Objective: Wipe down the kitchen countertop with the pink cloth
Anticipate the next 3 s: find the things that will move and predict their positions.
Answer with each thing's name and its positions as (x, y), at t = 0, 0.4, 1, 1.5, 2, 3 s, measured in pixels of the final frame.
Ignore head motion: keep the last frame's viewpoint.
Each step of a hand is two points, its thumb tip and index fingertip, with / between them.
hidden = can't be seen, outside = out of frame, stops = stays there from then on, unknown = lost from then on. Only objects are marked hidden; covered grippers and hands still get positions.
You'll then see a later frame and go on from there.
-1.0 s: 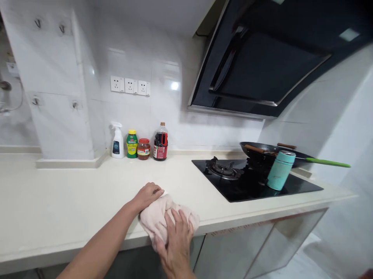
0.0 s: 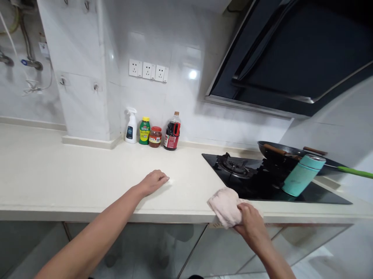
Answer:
pink cloth: (226, 207) (166, 206) (197, 212) (174, 217) (90, 214) (186, 194)
left hand: (169, 178)/(167, 184) (169, 175)/(170, 178) (201, 231)/(205, 204) (173, 237)/(173, 208) (85, 223)/(82, 200) (192, 190)/(187, 178)
right hand: (236, 221)/(236, 209) (171, 225)/(173, 205) (203, 191)/(198, 187) (206, 196)/(201, 191) (203, 199)/(200, 192) (211, 189)/(205, 189)

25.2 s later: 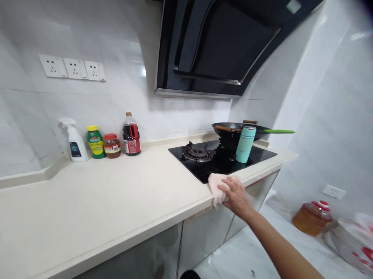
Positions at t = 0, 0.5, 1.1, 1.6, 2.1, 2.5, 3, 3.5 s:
pink cloth: (218, 189) (200, 199) (98, 252) (187, 212) (181, 198) (74, 265) (149, 227) (192, 208)
right hand: (224, 200)/(219, 187) (201, 212)/(193, 199) (79, 267)/(67, 260) (193, 213)/(184, 202) (173, 189)/(176, 182) outside/(56, 257) (147, 242)/(142, 227) (191, 214)/(186, 203)

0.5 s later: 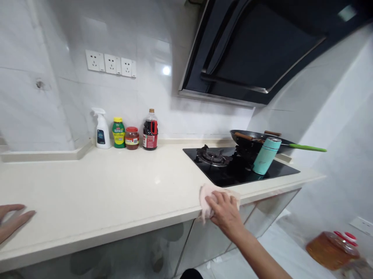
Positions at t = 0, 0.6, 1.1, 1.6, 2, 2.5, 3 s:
pink cloth: (213, 201) (119, 228) (200, 211) (194, 196) (102, 233) (164, 216) (204, 208)
right hand: (213, 213)/(206, 199) (103, 237)/(95, 228) (206, 212)/(198, 200) (188, 186)/(191, 180) (81, 257)/(88, 223) (161, 229)/(159, 214) (202, 214)/(198, 202)

